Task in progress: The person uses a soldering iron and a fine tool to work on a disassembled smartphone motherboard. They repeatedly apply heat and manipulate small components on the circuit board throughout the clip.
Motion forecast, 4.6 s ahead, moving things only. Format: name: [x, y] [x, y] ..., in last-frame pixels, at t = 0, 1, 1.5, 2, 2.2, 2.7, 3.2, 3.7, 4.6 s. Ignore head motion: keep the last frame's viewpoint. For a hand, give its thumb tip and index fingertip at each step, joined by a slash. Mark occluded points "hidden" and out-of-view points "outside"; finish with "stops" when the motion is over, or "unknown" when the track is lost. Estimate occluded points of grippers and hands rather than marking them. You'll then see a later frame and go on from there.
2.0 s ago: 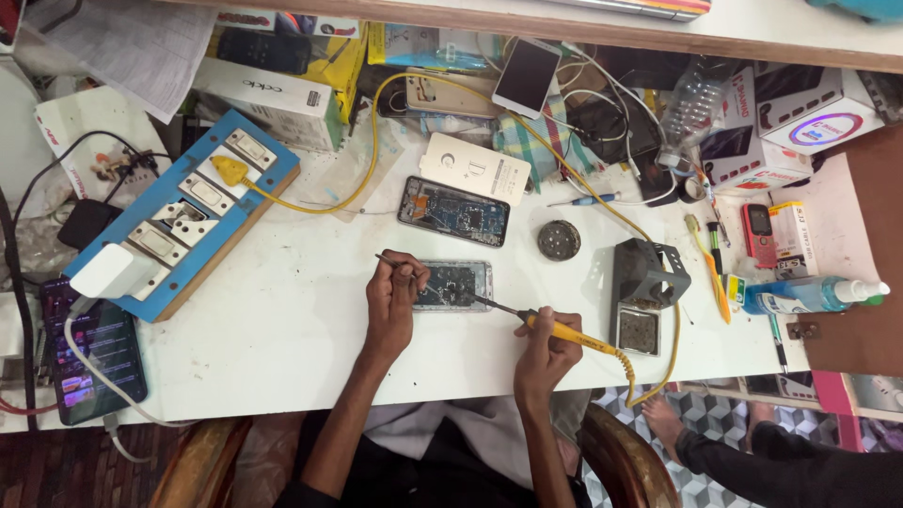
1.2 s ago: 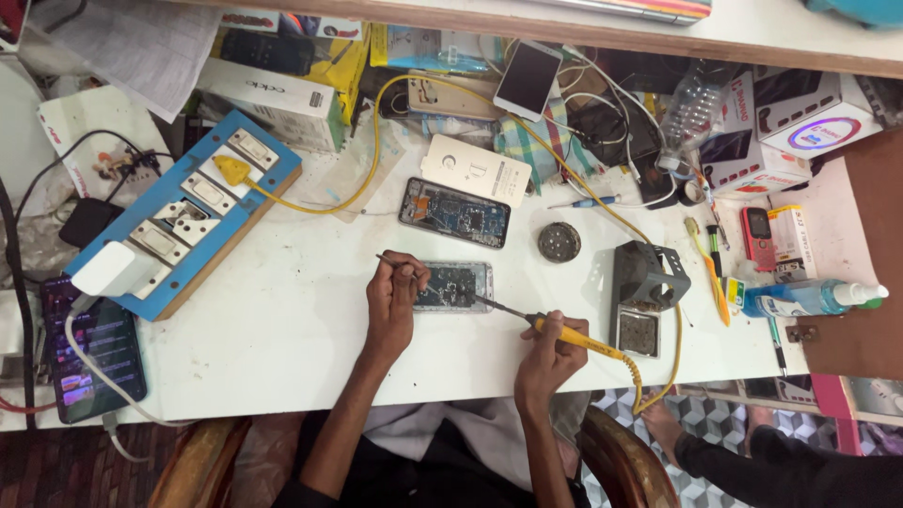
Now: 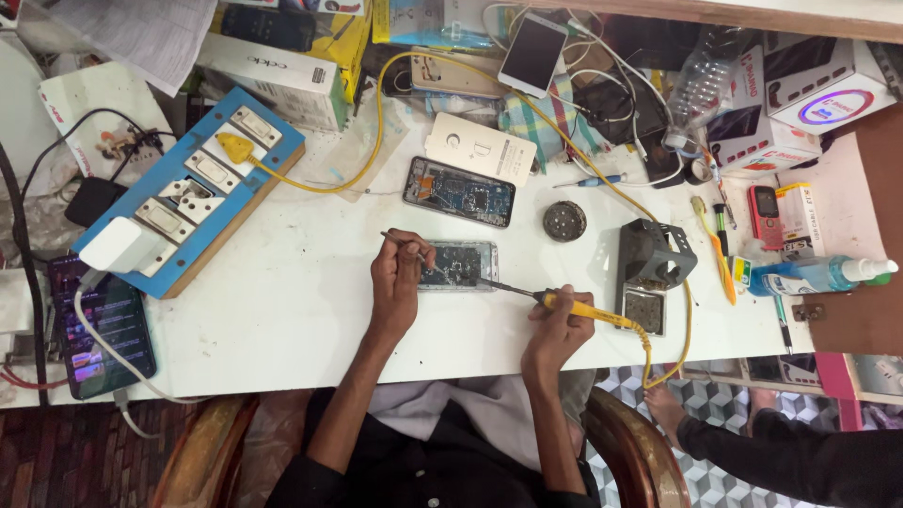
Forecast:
right hand: [570, 287]/[558, 301] [561, 286]/[552, 304] [553, 295]/[550, 308] [561, 291]/[551, 303] [571, 291]/[559, 305] stops

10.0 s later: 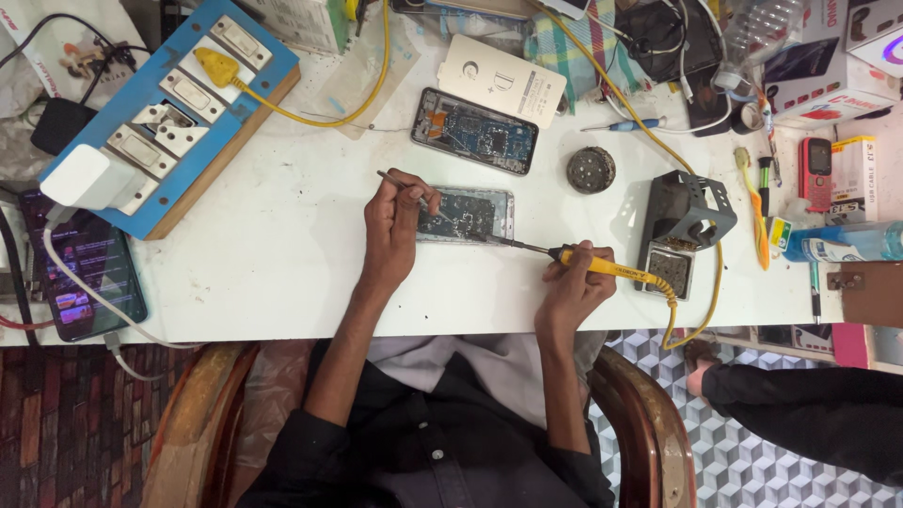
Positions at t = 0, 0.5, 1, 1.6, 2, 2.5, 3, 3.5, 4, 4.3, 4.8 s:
thin metal tweezers: [411, 193] [413, 195] [413, 195] [415, 195] [417, 204] [408, 208] [391, 202] [377, 198] [381, 205] [402, 213] [406, 220]
left hand: [415, 183]/[426, 196] [415, 183]/[426, 196] [418, 185]/[429, 197] [421, 184]/[430, 198] [421, 194]/[432, 206] [406, 195]/[421, 202] [386, 184]/[401, 194] [368, 184]/[382, 187] [368, 189]/[382, 192] [400, 201]/[411, 210] [409, 211]/[418, 223]

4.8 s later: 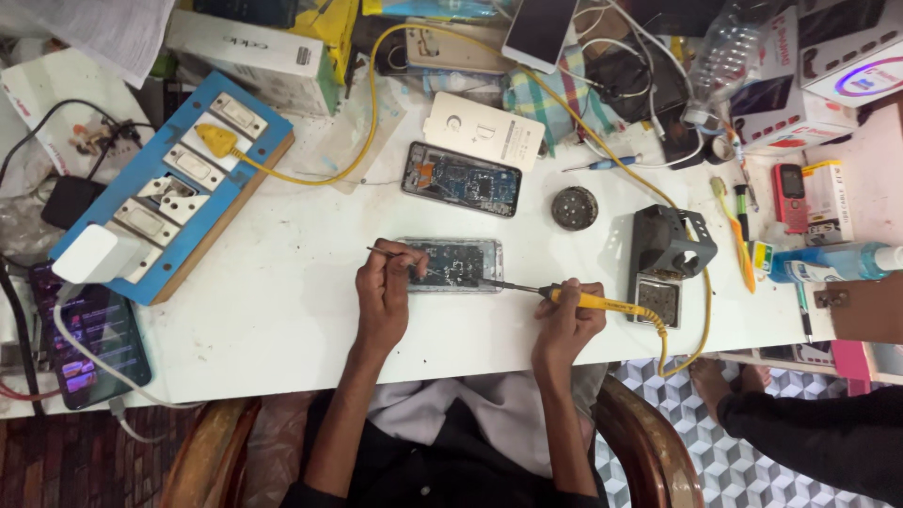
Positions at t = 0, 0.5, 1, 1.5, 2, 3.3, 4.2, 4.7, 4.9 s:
left hand: [403, 254]/[413, 265] [405, 262]/[414, 274] [410, 253]/[422, 265] [413, 250]/[424, 260] [412, 250]/[423, 260] [397, 239]/[411, 246] stops

